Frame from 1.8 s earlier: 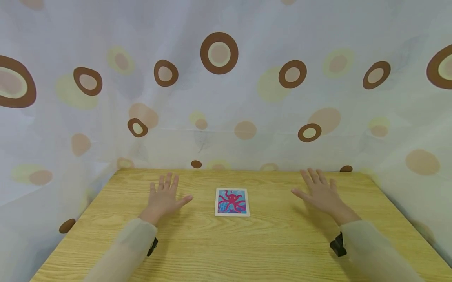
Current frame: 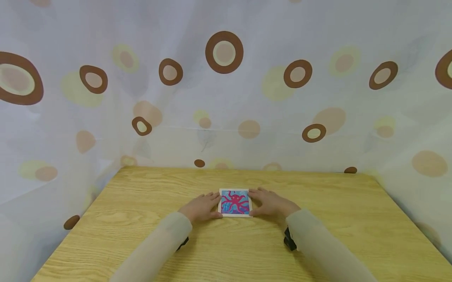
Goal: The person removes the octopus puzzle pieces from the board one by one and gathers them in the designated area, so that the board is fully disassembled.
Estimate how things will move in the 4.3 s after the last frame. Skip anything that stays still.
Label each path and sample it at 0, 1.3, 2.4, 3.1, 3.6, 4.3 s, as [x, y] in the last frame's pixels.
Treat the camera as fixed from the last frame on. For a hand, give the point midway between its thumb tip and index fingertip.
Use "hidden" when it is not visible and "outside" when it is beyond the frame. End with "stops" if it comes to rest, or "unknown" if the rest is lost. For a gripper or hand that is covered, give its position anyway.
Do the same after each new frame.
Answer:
wooden octopus puzzle board: [235, 203] [248, 230] stops
small blue corner puzzle piece: [226, 194] [237, 218] [236, 218] [236, 218] [237, 216] [243, 212]
blue and red edge puzzle piece: [235, 194] [247, 218] hidden hidden hidden hidden
light blue corner puzzle piece: [244, 195] [258, 218] hidden hidden hidden hidden
blue puzzle piece with red tentacle: [226, 202] [238, 228] stops
red octopus body puzzle piece: [235, 201] [248, 228] stops
left hand: [227, 203] [239, 232] [240, 232] unknown

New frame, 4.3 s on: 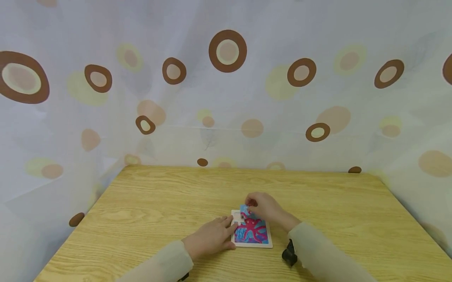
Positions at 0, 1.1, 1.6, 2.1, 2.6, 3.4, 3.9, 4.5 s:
small blue corner puzzle piece: [246, 211] [285, 201] stops
right hand: [252, 205] [291, 196] [290, 196] [267, 199] [251, 215] [250, 217] [252, 212] [258, 208]

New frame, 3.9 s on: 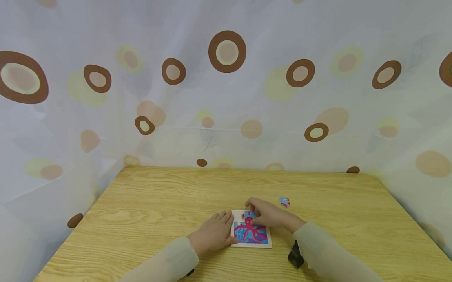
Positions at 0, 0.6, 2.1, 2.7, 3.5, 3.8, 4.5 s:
blue and red edge puzzle piece: [249, 215] [250, 214] [326, 202] stops
right hand: [251, 212] [258, 208] [328, 196] [328, 194] [287, 192] [271, 205] [259, 220]

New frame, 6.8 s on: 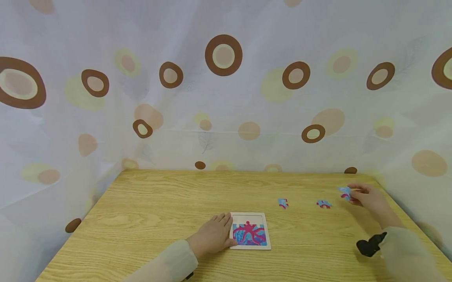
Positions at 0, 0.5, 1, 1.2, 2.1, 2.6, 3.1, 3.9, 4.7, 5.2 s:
light blue corner puzzle piece: [346, 193] [363, 206] stops
right hand: [346, 188] [369, 201] [369, 204] [368, 204] [301, 177] [259, 204] [245, 225] stops

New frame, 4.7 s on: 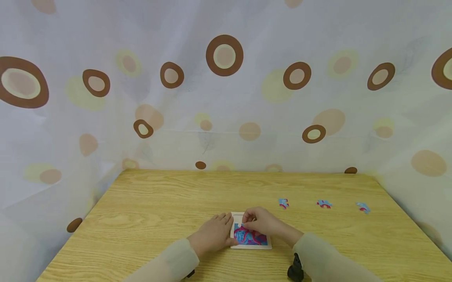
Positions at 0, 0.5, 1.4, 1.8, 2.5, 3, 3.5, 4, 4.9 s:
blue puzzle piece with red tentacle: [239, 229] [238, 229] [284, 225] [296, 238] stops
right hand: [247, 221] [247, 222] [288, 217] [299, 228] [293, 221] [267, 216] [254, 224] stops

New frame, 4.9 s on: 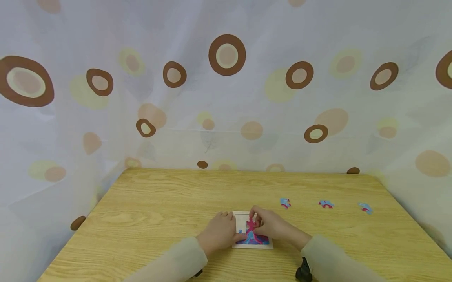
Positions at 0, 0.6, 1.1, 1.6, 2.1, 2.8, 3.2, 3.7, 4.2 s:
red octopus body puzzle piece: [251, 226] [253, 227] [261, 224] [311, 223] hidden hidden [348, 240] stops
right hand: [256, 222] [256, 219] [270, 213] [314, 213] unknown

